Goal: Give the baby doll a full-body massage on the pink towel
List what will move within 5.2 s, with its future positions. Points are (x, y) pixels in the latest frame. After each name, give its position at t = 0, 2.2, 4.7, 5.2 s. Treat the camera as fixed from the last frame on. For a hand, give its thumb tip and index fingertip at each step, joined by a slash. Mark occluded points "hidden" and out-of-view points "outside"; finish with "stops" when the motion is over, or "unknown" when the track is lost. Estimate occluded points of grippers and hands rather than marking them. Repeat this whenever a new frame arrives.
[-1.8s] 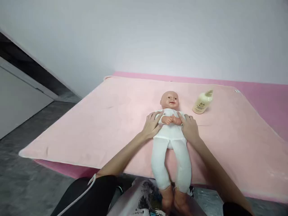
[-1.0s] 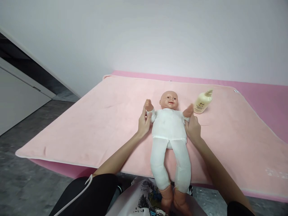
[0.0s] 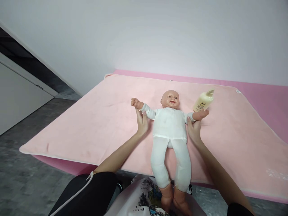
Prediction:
left hand: (145, 111)/(137, 102) (145, 109)/(145, 105) (156, 114)/(156, 108) (156, 115)/(157, 110)
right hand: (189, 117)/(199, 109) (195, 118)/(209, 110) (190, 120)/(194, 113) (185, 121)/(186, 114)

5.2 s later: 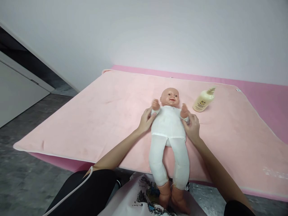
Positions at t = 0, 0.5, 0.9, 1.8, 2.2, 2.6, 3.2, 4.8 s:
left hand: (155, 113)/(156, 108) (141, 106)/(146, 106) (155, 112)/(155, 106) (153, 113)/(155, 106) (154, 111)/(153, 103) (156, 108)/(158, 107) (151, 107)/(143, 99) (156, 110)/(153, 105)
right hand: (184, 119)/(185, 113) (200, 118)/(204, 112) (188, 118)/(190, 112) (184, 121)/(189, 109) (187, 117)/(188, 108) (185, 112)/(182, 110) (188, 115)/(190, 110) (187, 114)/(190, 108)

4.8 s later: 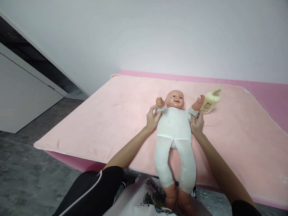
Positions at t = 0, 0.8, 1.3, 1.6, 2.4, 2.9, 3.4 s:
left hand: (161, 112)/(158, 107) (158, 109)/(152, 102) (160, 110)/(159, 106) (161, 111)/(161, 106) (161, 111)/(160, 107) (157, 110)/(153, 103) (161, 112)/(159, 109)
right hand: (192, 116)/(195, 109) (195, 117)/(197, 111) (192, 115)/(192, 111) (190, 113)/(189, 116) (193, 118)/(194, 112) (194, 116)/(194, 112) unknown

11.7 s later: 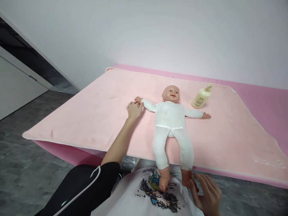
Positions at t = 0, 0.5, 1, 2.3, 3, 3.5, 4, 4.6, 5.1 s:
left hand: (143, 103)/(142, 108) (158, 156)/(154, 139) (175, 169)/(177, 159) (158, 128)/(153, 116) (162, 121)/(156, 110) (164, 126)/(159, 115) (168, 133)/(165, 119) (166, 141)/(165, 126) (172, 155)/(174, 138)
right hand: (193, 180)/(193, 177) (196, 112)/(198, 112) (196, 108)/(197, 112) (182, 112)/(181, 107) (181, 113)/(181, 108) (181, 114)/(180, 109) (187, 110)/(190, 107) stops

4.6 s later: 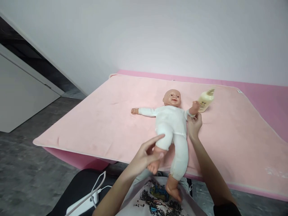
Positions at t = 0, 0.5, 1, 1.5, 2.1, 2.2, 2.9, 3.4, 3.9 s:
left hand: (165, 151)/(164, 134) (171, 166)/(174, 147) (167, 149)/(168, 132) (166, 133)/(164, 120) (145, 164)/(142, 146) (143, 155)/(142, 142) (163, 114)/(163, 108) (139, 106)/(140, 108) (131, 103)/(133, 108)
right hand: (189, 116)/(192, 112) (191, 115)/(193, 111) (189, 117)/(191, 112) (185, 120)/(185, 113) (198, 116)/(202, 114) (198, 118)/(202, 113) (197, 116)/(199, 115) (211, 115)/(211, 117) (216, 117)/(215, 120)

